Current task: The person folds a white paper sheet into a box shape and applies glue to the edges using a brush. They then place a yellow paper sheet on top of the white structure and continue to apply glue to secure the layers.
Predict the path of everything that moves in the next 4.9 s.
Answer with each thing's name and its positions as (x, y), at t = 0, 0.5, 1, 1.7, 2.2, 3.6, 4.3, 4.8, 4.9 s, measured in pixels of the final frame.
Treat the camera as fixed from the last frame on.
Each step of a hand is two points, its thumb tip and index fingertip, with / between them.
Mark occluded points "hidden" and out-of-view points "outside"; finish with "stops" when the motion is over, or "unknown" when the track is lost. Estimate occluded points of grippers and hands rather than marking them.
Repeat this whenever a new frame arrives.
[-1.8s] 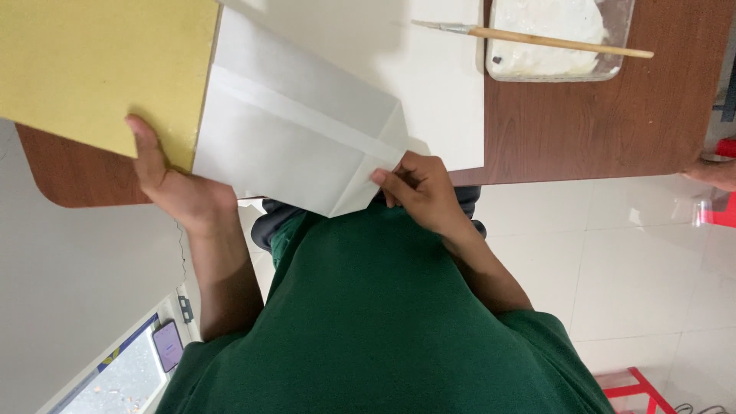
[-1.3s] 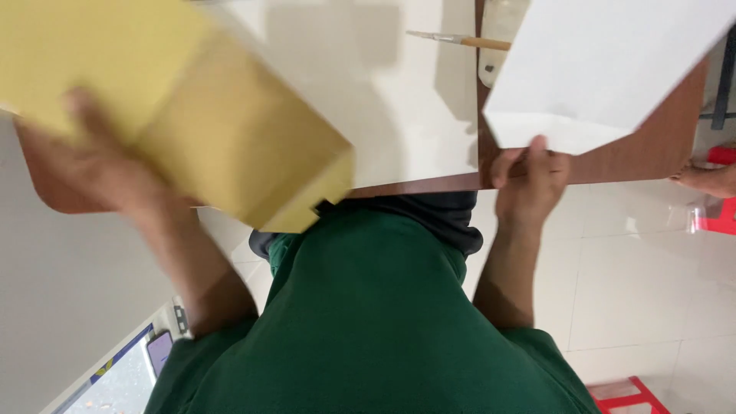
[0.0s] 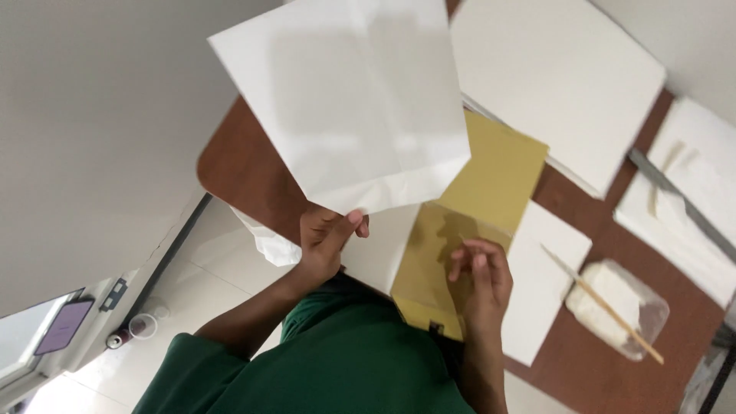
yellow cardboard template: (471, 224) (471, 224) (471, 224) (488, 216) (502, 221) (506, 196) stops
folded white paper bag: (351, 98) (330, 95) (313, 98) stops
white paper sheet: (397, 247) (397, 247) (397, 247) (397, 247) (397, 247) (397, 247) (397, 247) (376, 197) (377, 195)
left hand: (358, 216)/(359, 236) (353, 193)/(353, 204) (399, 224)/(402, 185) (407, 226)/(412, 183) (402, 219)/(426, 179) (440, 185)/(469, 151) (431, 233)/(424, 165) (450, 246)/(456, 185) (457, 257)/(464, 194)
right hand: (481, 255)/(467, 242) (467, 241)/(460, 239) (446, 300)/(453, 278) (506, 362)/(517, 340) (510, 340)/(510, 333) (475, 304)/(504, 276) stops

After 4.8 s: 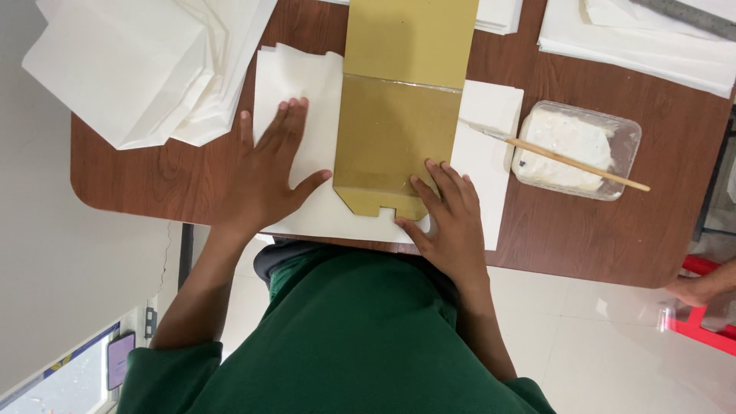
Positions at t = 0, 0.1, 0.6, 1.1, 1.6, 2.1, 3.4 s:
white paper sheet: (322, 147) (324, 146) (316, 150) (296, 140) (314, 146) (300, 145) (322, 140)
clear plastic glue tub: (575, 151) (575, 151) (575, 151) (551, 155) (599, 173) (593, 164) (593, 164)
wooden glue brush: (557, 155) (557, 155) (557, 155) (523, 159) (573, 170) stops
left hand: (329, 170)/(303, 101) (344, 178)/(324, 107) (273, 151)/(268, 118) (303, 144)/(301, 150) (333, 147)/(333, 158) (264, 134)/(266, 145) (305, 208)/(297, 217)
right hand: (397, 218)/(413, 181) (396, 219)/(412, 180) (497, 185)/(548, 167) (553, 185)/(605, 126) (602, 193)/(664, 151) (489, 243)/(516, 198) (390, 194)/(391, 172)

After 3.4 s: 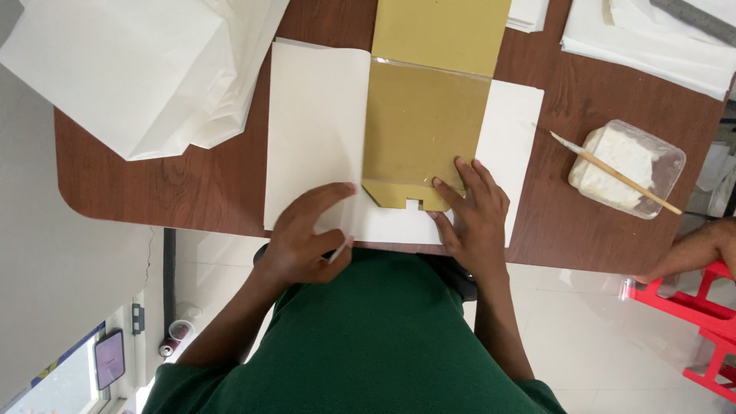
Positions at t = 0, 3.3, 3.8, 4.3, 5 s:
yellow cardboard template: (430, 75) hidden (439, 55) stops
white paper sheet: (348, 144) (413, 126) (409, 142) (348, 150) (355, 150)
left hand: (354, 233)/(344, 241) (419, 235)/(423, 174) (406, 234)/(403, 218) (306, 218)/(303, 245) (341, 227)/(332, 239)

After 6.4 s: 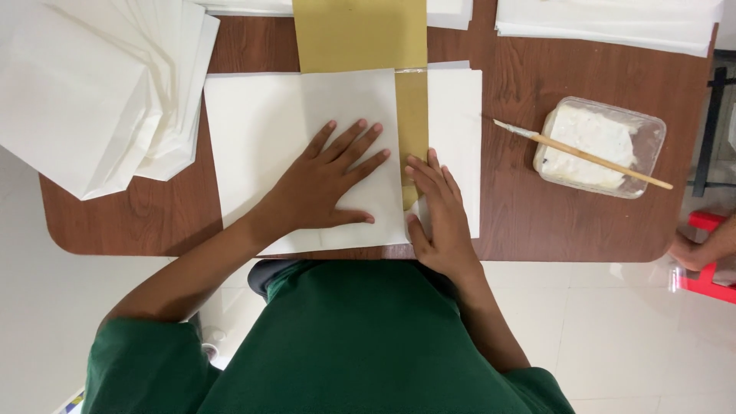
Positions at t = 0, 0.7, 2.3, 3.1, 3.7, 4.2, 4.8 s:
white paper sheet: (357, 161) (356, 165) (359, 186) (353, 158) (358, 165) (363, 171) (374, 159)
left hand: (375, 223)/(388, 153) (381, 200)/(396, 137) (392, 166)/(404, 102) unknown
right hand: (411, 214)/(403, 170) (397, 210)/(399, 172) (393, 210)/(397, 172) (324, 240)/(303, 202) (419, 207)/(436, 173) (423, 196)/(458, 162) (423, 199)/(472, 166)

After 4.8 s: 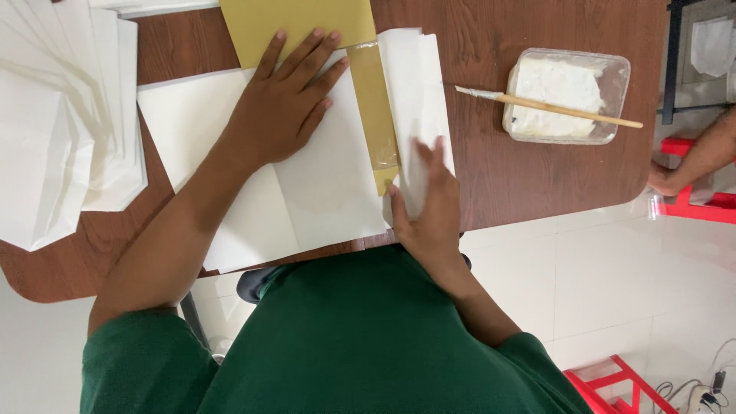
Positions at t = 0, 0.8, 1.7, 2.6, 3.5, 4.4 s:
white paper sheet: (339, 149) (334, 156) (329, 158) (325, 159) stops
left hand: (328, 96)/(346, 58) (326, 94)/(342, 56) (324, 97)/(325, 61) (323, 99)/(321, 74) stops
right hand: (397, 182)/(440, 140) (433, 160)/(439, 177) (402, 136)/(407, 151) (405, 116)/(417, 136) (407, 111)/(415, 131) (365, 116)/(374, 125)

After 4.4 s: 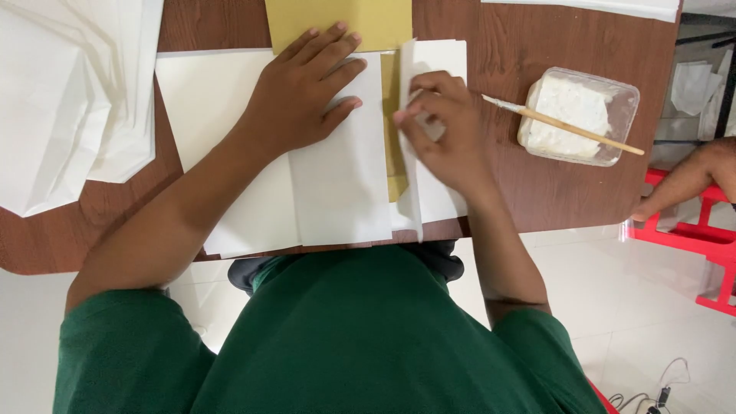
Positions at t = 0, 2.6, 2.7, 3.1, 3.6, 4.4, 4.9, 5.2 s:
white paper sheet: (345, 155) (353, 175) (354, 169) (350, 151) (353, 151) (352, 155) (354, 148) (351, 147)
right hand: (399, 113)/(406, 123) (416, 231)/(398, 208) (435, 189)/(422, 162) (425, 164)/(422, 123) stops

